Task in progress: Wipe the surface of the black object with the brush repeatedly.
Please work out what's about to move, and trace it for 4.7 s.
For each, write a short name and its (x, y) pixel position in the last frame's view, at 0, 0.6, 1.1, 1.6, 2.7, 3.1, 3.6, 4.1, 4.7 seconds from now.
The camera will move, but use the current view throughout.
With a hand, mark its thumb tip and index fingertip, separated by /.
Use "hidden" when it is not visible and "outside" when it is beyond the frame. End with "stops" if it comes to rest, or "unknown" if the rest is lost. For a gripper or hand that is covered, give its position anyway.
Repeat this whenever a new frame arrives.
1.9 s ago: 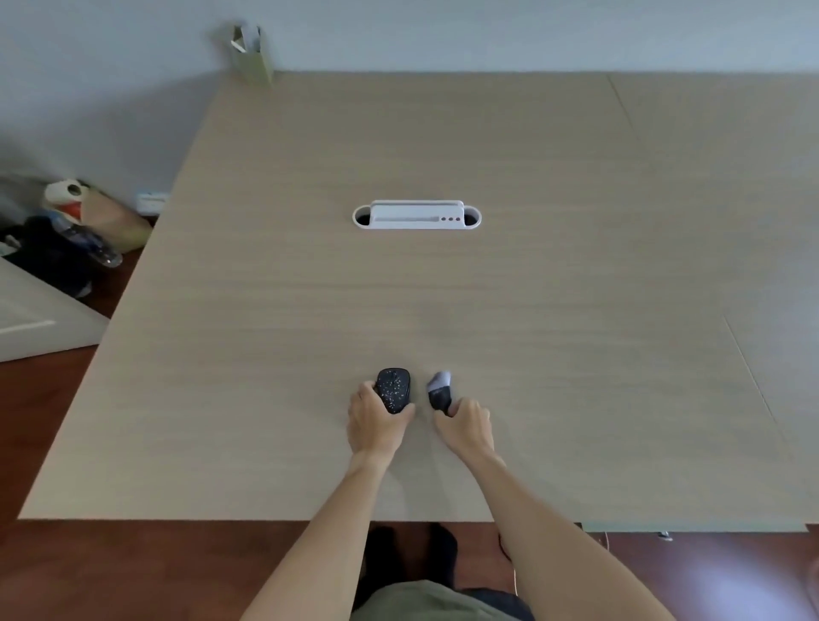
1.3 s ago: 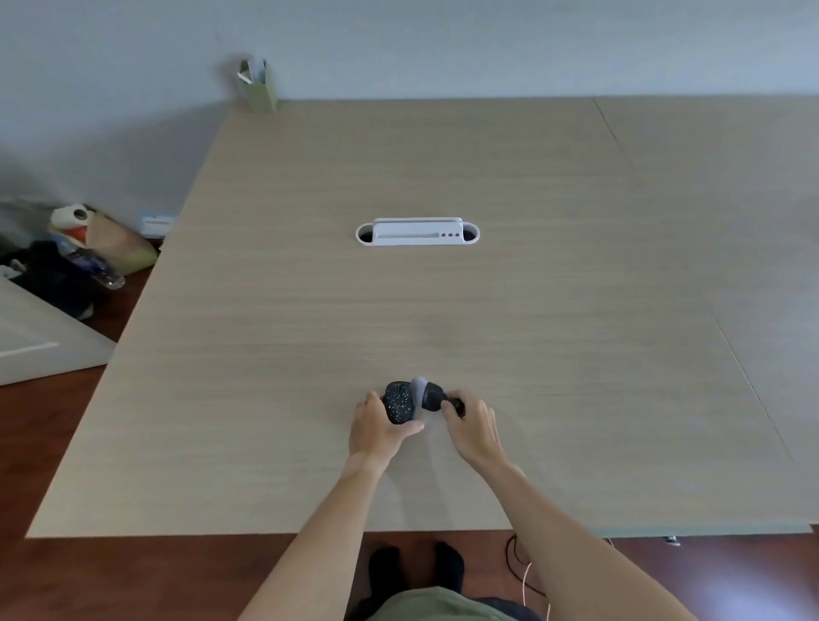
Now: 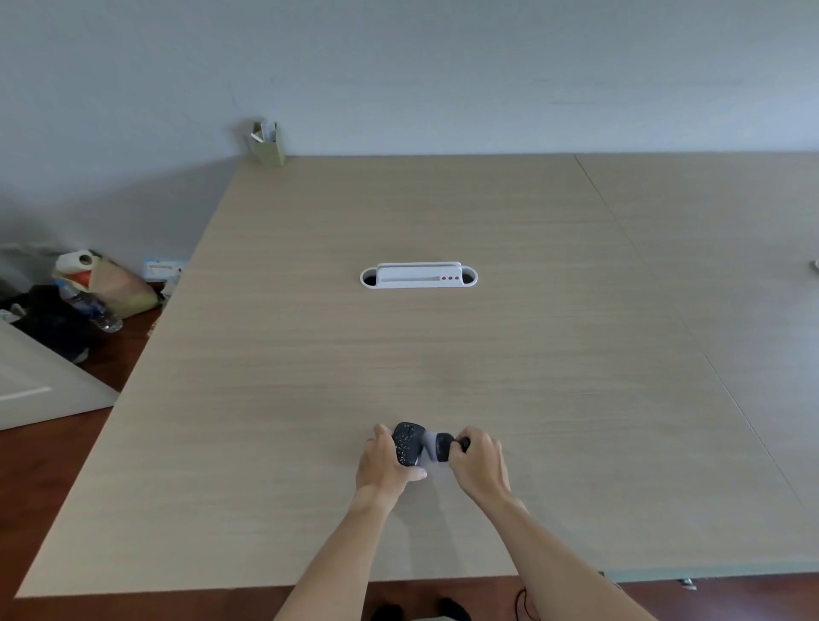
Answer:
left hand: (428, 474)/(394, 444) (424, 479)/(393, 443) (422, 478)/(393, 445) (418, 481)/(392, 449) (414, 484)/(397, 448) stops

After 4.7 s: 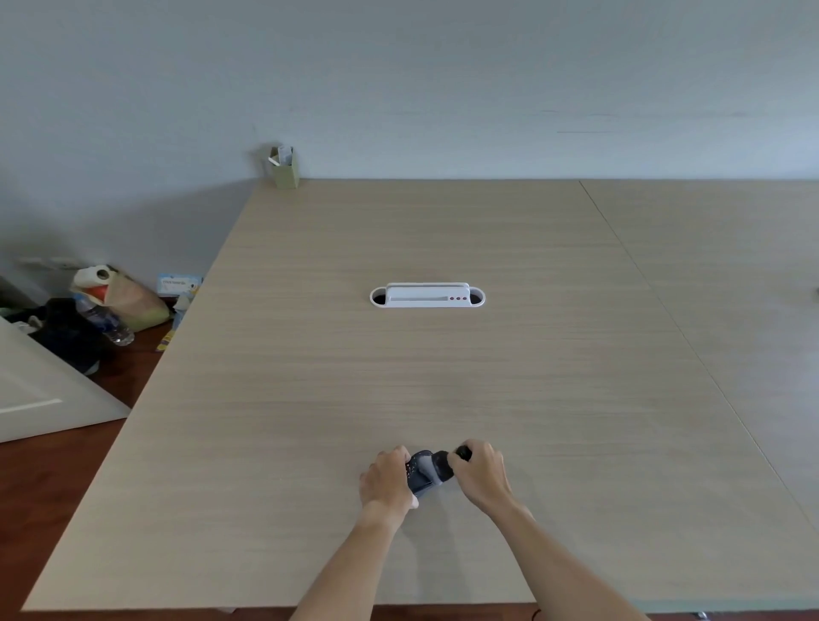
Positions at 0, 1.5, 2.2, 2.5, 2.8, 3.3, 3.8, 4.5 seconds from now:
left hand: (415, 504)/(408, 462) (409, 502)/(409, 459) (400, 496)/(408, 461) (395, 488)/(411, 463) (391, 481)/(411, 463) (387, 483)/(403, 445) (385, 483)/(402, 459) (390, 493)/(398, 461)
right hand: (461, 462)/(466, 471) (459, 457)/(464, 469) (457, 457)/(459, 468) (458, 461)/(460, 472) (452, 469)/(457, 480) (454, 463)/(465, 477) (458, 474)/(468, 488) (461, 478)/(463, 490)

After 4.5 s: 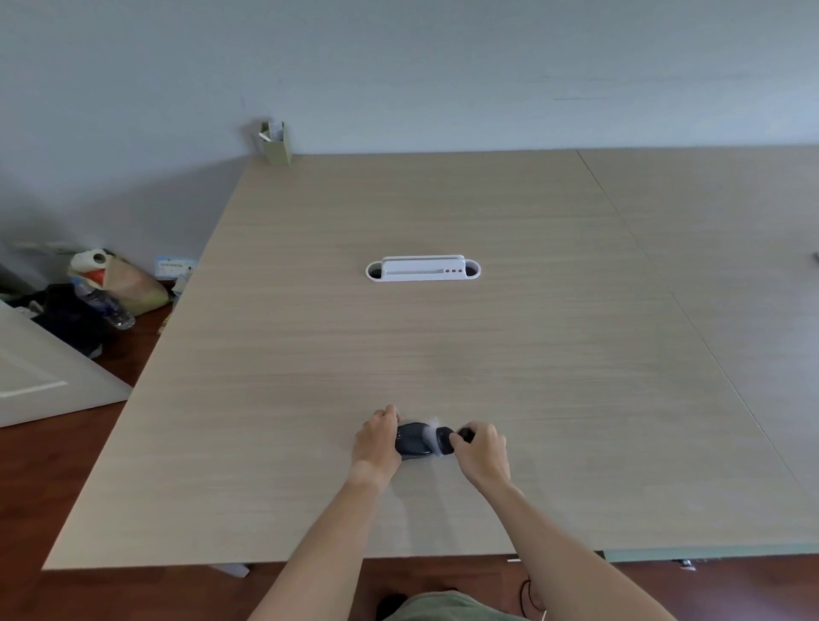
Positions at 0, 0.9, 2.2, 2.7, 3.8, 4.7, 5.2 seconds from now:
black-handled brush with pale bristles: (445, 440) (434, 434) (428, 434) (437, 429) (425, 430) (437, 424) (437, 426)
left hand: (388, 455)/(395, 425) (386, 453)/(405, 428) (424, 468)/(393, 413) (421, 469)/(395, 402) (411, 476)/(398, 399) (407, 479)/(402, 400) (429, 471)/(401, 405)
right hand: (456, 439)/(458, 451) (448, 433)/(451, 443) (442, 432)/(446, 442) (450, 430)/(457, 441) (435, 425)/(438, 435) (445, 422)/(457, 435) (451, 426)/(453, 438)

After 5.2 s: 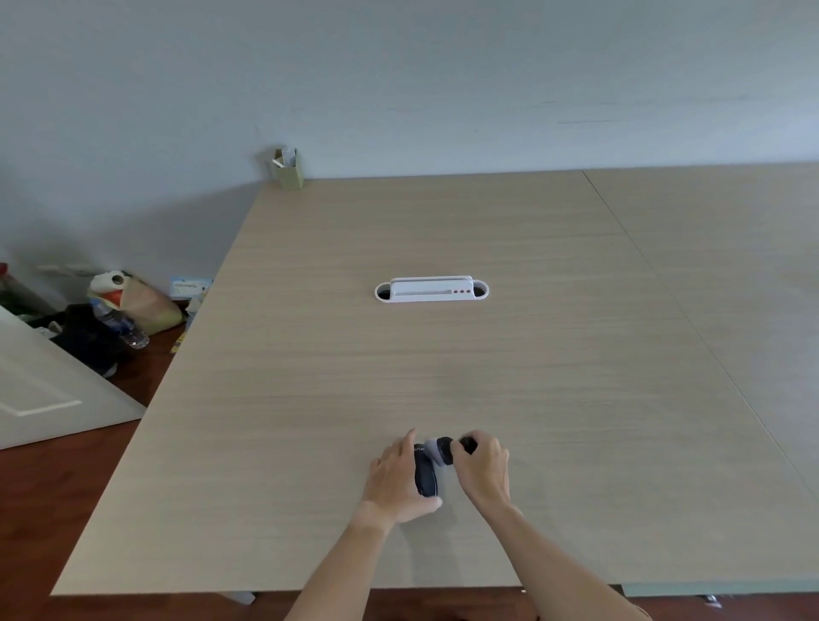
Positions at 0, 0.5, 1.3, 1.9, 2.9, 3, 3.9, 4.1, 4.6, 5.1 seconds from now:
left hand: (439, 496)/(410, 428) (438, 488)/(405, 460) (427, 496)/(409, 456) (426, 496)/(405, 459) (424, 499)/(410, 457) (423, 498)/(411, 453) (423, 504)/(403, 444) stops
right hand: (461, 450)/(463, 463) (463, 455)/(465, 464) (456, 446)/(454, 455) (461, 449)/(463, 459) (451, 453)/(451, 460) (458, 447)/(459, 454) (447, 436)/(455, 443) (453, 437)/(459, 445) (471, 447)/(467, 450) (459, 449)/(458, 452)

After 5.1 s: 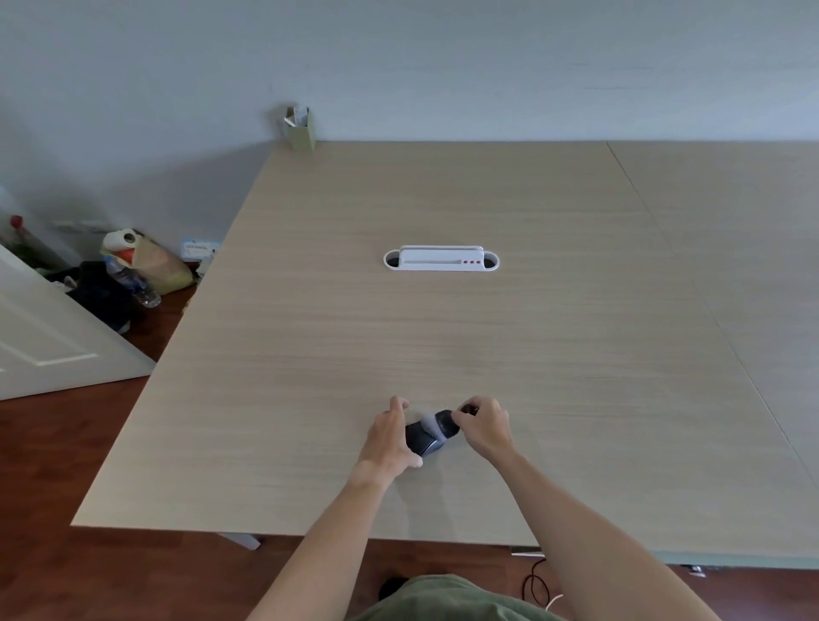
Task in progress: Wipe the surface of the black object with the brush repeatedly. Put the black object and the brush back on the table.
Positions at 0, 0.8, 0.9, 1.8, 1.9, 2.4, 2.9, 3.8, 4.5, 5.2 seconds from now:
black-handled brush with pale bristles: (448, 423) (460, 420) (454, 419) (459, 415) (448, 417) (445, 414) (441, 416) (457, 436) (438, 409) (476, 426)
left hand: (423, 467)/(407, 409) (394, 443)/(418, 407) (395, 446)/(418, 408) (440, 446)/(404, 410) (440, 446)/(407, 407) (430, 464)/(411, 403) (424, 468)/(410, 393) (422, 469)/(412, 389) (421, 472)/(418, 393) (424, 462)/(423, 400)
right hand: (460, 415)/(458, 418) (469, 415)/(469, 418) (466, 412)/(464, 415) (467, 411)/(467, 417) (460, 413)/(458, 418) (454, 409)/(453, 413) (459, 413)/(451, 415) (475, 435)/(466, 437) (451, 411)/(445, 409) (478, 461)/(476, 434)

